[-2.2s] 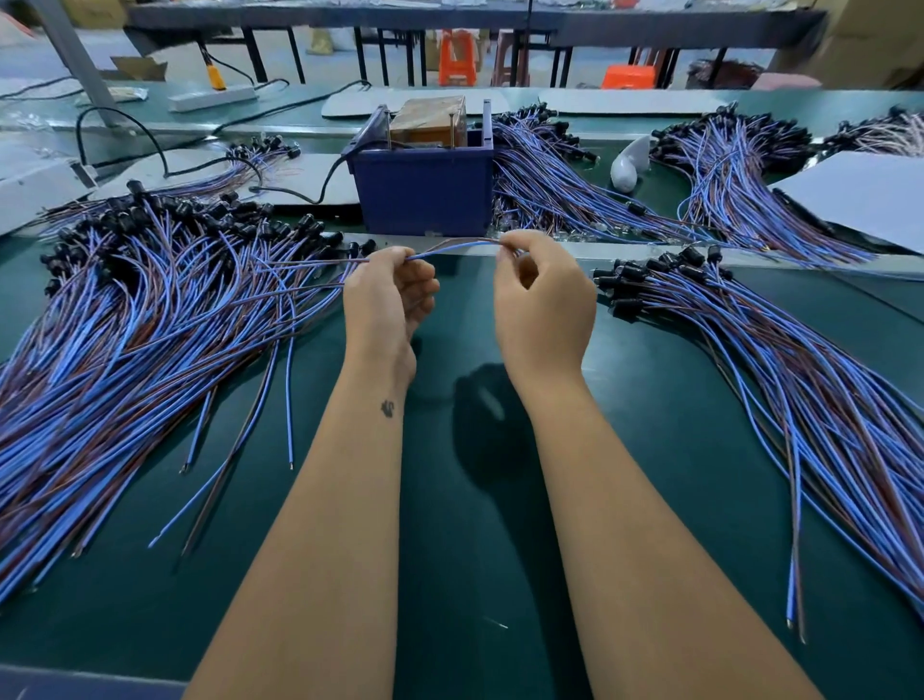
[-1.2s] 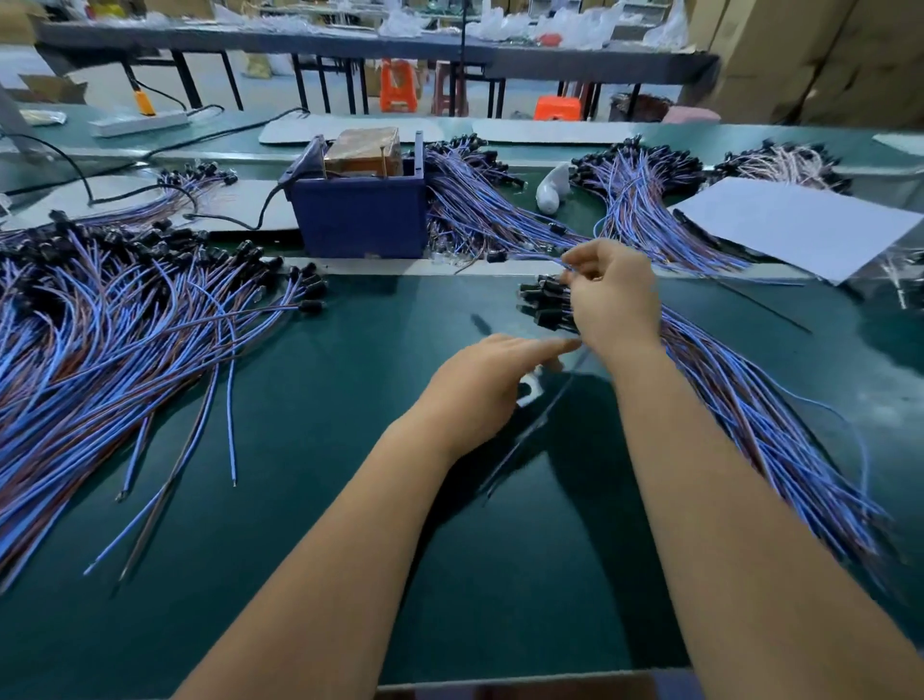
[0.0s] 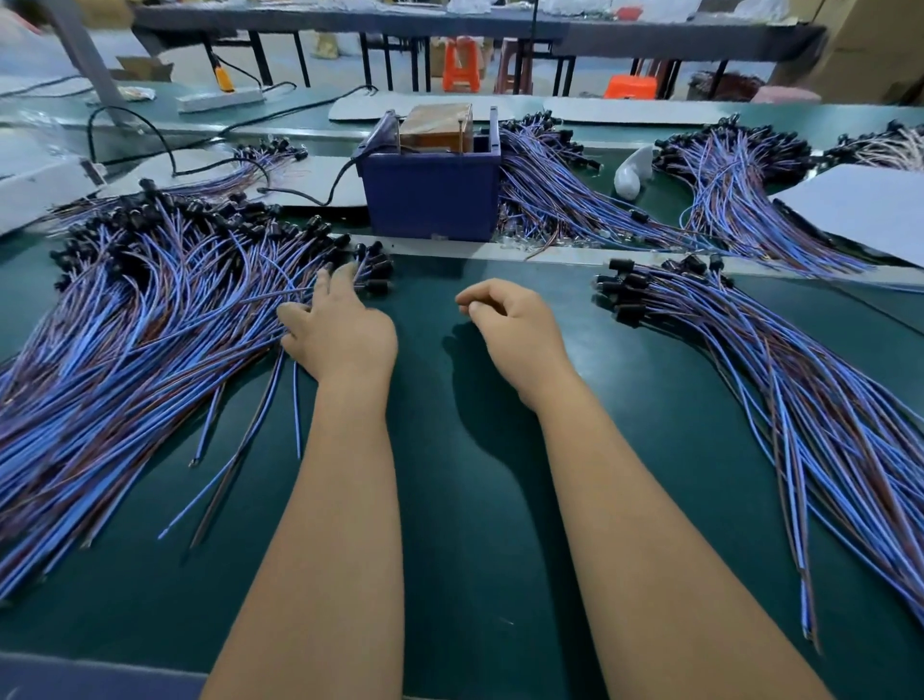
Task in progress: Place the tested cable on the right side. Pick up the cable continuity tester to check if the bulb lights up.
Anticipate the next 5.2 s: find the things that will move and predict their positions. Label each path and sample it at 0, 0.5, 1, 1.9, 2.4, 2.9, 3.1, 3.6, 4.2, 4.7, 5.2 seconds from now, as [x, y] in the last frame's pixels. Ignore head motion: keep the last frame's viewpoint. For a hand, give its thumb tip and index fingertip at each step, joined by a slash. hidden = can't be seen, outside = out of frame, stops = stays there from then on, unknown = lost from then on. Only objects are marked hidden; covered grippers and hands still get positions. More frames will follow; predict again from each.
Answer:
blue and brown cable with black bulb socket: hidden [285, 315] [511, 288] [462, 285] [466, 286] [435, 305] [437, 303] [431, 302] stops
left hand: [348, 324]/[343, 264] [367, 266]/[382, 255] [513, 286]/[512, 342] [465, 281]/[467, 283] [460, 285]/[473, 290] [421, 271]/[433, 273] [425, 277]/[441, 275] [418, 286]/[442, 278] [405, 285]/[423, 268] stops
right hand: [478, 308]/[455, 302] [482, 307]/[458, 303] [518, 277]/[499, 271] [461, 302]/[450, 311] [460, 297]/[455, 302] [489, 287]/[488, 282] [489, 290]/[486, 280] [480, 293]/[476, 282] stops

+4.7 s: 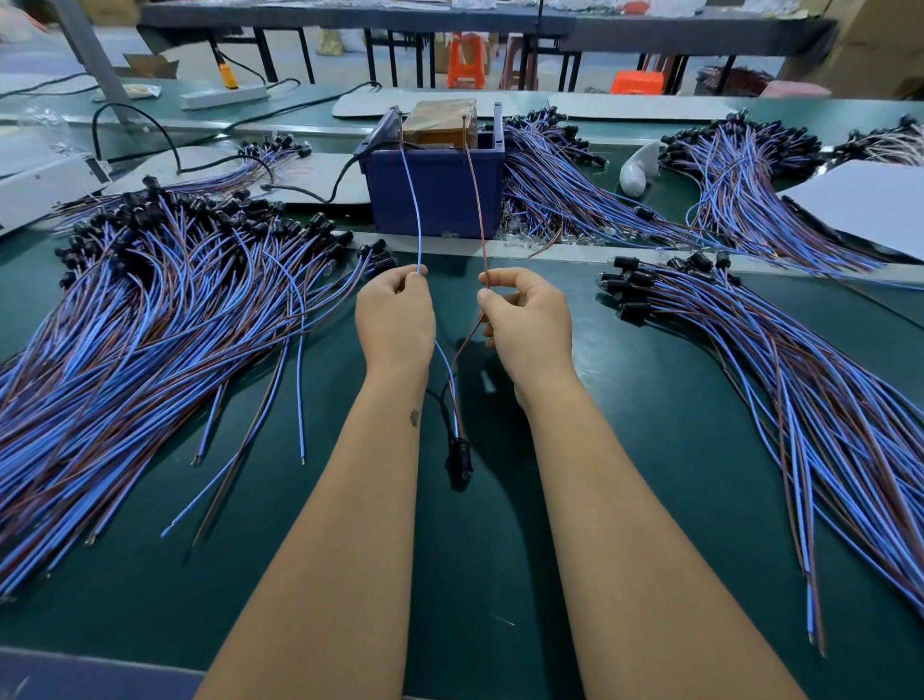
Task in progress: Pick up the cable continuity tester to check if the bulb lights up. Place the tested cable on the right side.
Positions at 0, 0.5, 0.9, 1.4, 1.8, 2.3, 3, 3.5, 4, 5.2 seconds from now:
blue and brown cable with black bulb socket: [424, 299] [427, 300] [450, 304] [439, 290] [449, 261] [495, 305] [767, 410] hidden hidden hidden
left hand: [409, 283]/[427, 266] [412, 285]/[430, 266] [437, 274]/[456, 266] [416, 248]/[413, 256] [408, 251]/[431, 270] [520, 293]/[510, 322] [634, 406]/[671, 393] [454, 300]/[468, 293] [374, 308]/[360, 283] [433, 275]/[457, 271]
right hand: [482, 291]/[475, 277] [481, 292]/[473, 277] [466, 290]/[460, 281] [434, 299]/[439, 326] [511, 254]/[491, 254] [563, 265]/[581, 242] [720, 297]/[703, 287] [563, 291]/[543, 279] [447, 318]/[445, 313] [529, 268]/[509, 236]

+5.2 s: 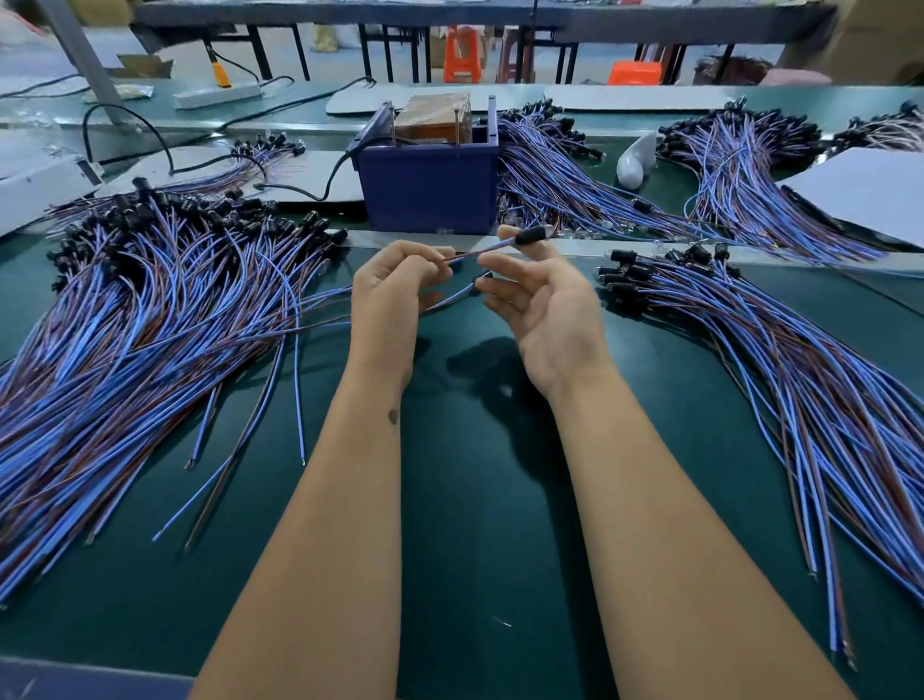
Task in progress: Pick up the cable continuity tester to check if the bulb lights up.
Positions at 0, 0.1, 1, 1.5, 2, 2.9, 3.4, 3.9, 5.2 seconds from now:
blue and brown cable with black bulb socket: [346, 292] [377, 286] [518, 255] [445, 304] [462, 287] [434, 307] [402, 307] [410, 307] [445, 314]
left hand: [427, 273]/[450, 268] [438, 270]/[468, 274] [450, 264]/[484, 270] [434, 268]/[464, 262] [456, 263]/[470, 255] [420, 273]/[445, 268] [380, 277]/[403, 267] [395, 274]/[415, 263] [443, 267]/[462, 260]
right hand: [524, 264]/[503, 231] [549, 238]/[487, 239] [518, 269]/[501, 269] [458, 285]/[442, 305] [457, 295]/[449, 293] [497, 280]/[488, 282] [520, 279]/[515, 280] [504, 284]/[494, 285] [472, 290]/[464, 291]

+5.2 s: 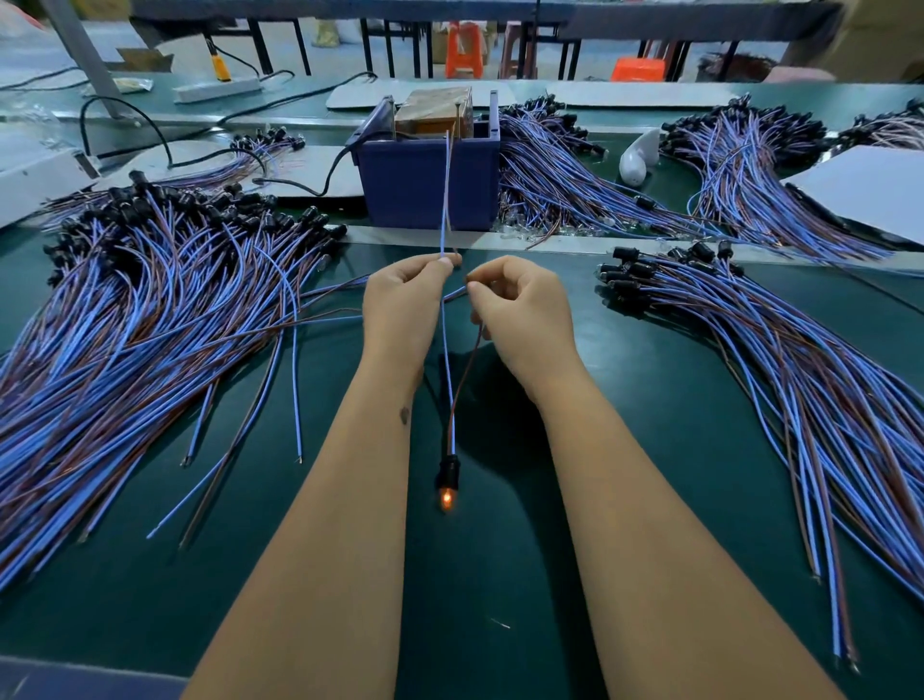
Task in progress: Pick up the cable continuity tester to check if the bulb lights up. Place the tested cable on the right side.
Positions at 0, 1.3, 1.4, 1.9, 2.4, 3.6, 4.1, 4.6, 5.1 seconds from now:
blue and brown cable with black bulb socket: [445, 310] [625, 355] [706, 380] hidden hidden hidden hidden hidden hidden
blue and brown cable with black bulb socket: [321, 320] [321, 320] [321, 320] [321, 320] [336, 324] [464, 258] [470, 282] [424, 284] [455, 297]
left hand: [443, 263]/[462, 256] [607, 356]/[637, 334] [607, 373]/[650, 360] [447, 291]/[451, 262] [428, 310]/[443, 299] [471, 270]/[502, 275] [462, 266]/[488, 271] [417, 272]/[445, 264] [453, 278]/[475, 259]
right hand: [472, 287]/[464, 287] [654, 259]/[653, 229] [684, 262]/[669, 240] [592, 267]/[588, 246] [500, 312]/[495, 261] [469, 287]/[455, 297] [484, 285]/[472, 287] [532, 264]/[525, 253] [540, 255]/[516, 245]

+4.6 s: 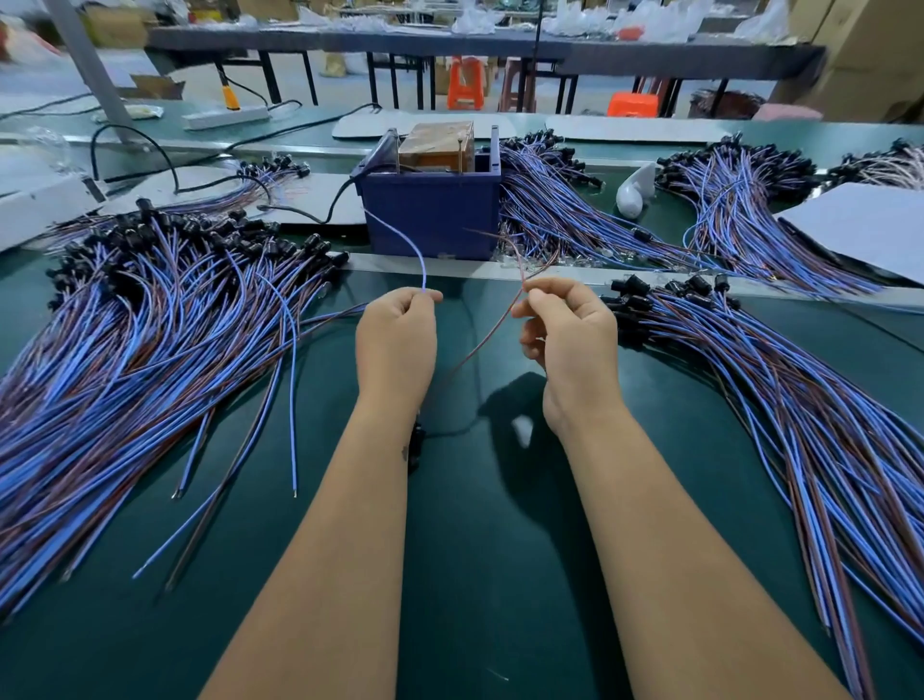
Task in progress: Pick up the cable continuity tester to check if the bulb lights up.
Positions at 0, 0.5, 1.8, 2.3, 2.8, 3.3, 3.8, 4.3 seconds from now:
blue and brown cable with black bulb socket: [424, 318] [454, 331] [399, 328] [406, 327] [440, 329] [445, 291] [456, 294] [565, 350]
left hand: [417, 302]/[445, 295] [452, 309]/[474, 290] [385, 286]/[414, 280] [395, 291]/[423, 285] [429, 282]/[454, 280] [410, 264]/[421, 269] [411, 270]/[414, 275] [563, 348]/[571, 352]
right hand: [532, 296]/[525, 287] [539, 288]/[516, 278] [527, 291]/[514, 283] [517, 296]/[501, 284] [505, 300]/[486, 295] [464, 319]/[476, 354] [509, 293]/[500, 268] [636, 288]/[647, 263]

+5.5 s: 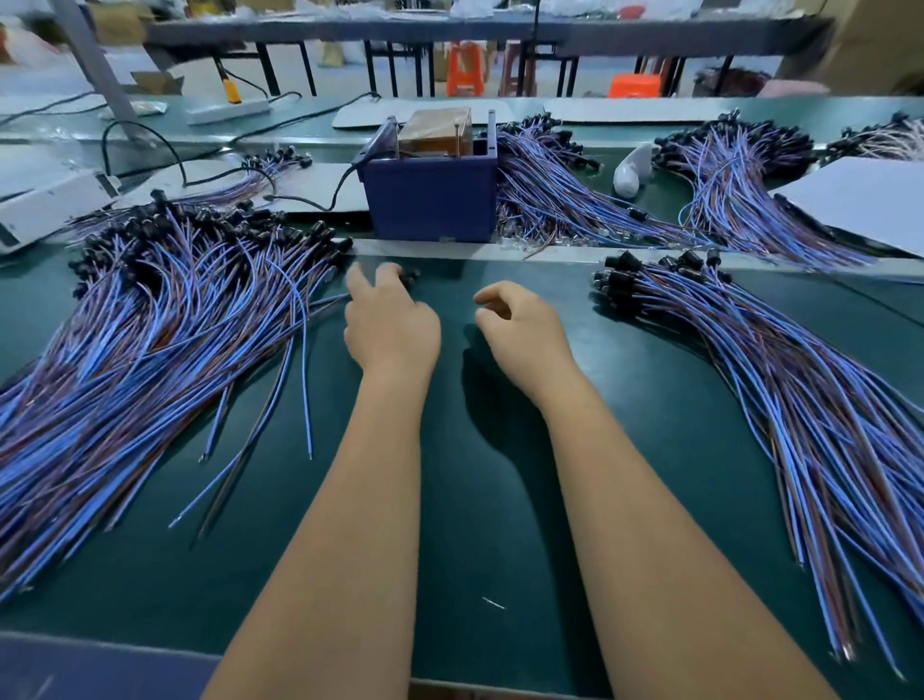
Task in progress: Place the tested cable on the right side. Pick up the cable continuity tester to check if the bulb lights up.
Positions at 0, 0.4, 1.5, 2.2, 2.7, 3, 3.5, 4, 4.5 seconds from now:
blue and brown cable with black bulb socket: hidden [286, 334] [441, 290] [496, 312] [460, 316] [461, 322] [450, 318] [425, 311] [424, 305]
left hand: [401, 307]/[394, 273] [382, 291]/[384, 288] [424, 221]/[462, 257] [456, 262]/[484, 276] [436, 271]/[452, 276] [442, 274]/[462, 279] [423, 269]/[449, 267] [395, 278]/[413, 264] [394, 266]/[411, 254]
right hand: [482, 312]/[471, 298] [474, 321]/[470, 312] [517, 263]/[472, 278] [483, 280]/[470, 283] [495, 276]/[488, 283] [471, 288]/[460, 290] [485, 276]/[474, 281] [502, 272]/[488, 279] [489, 280]/[475, 282]

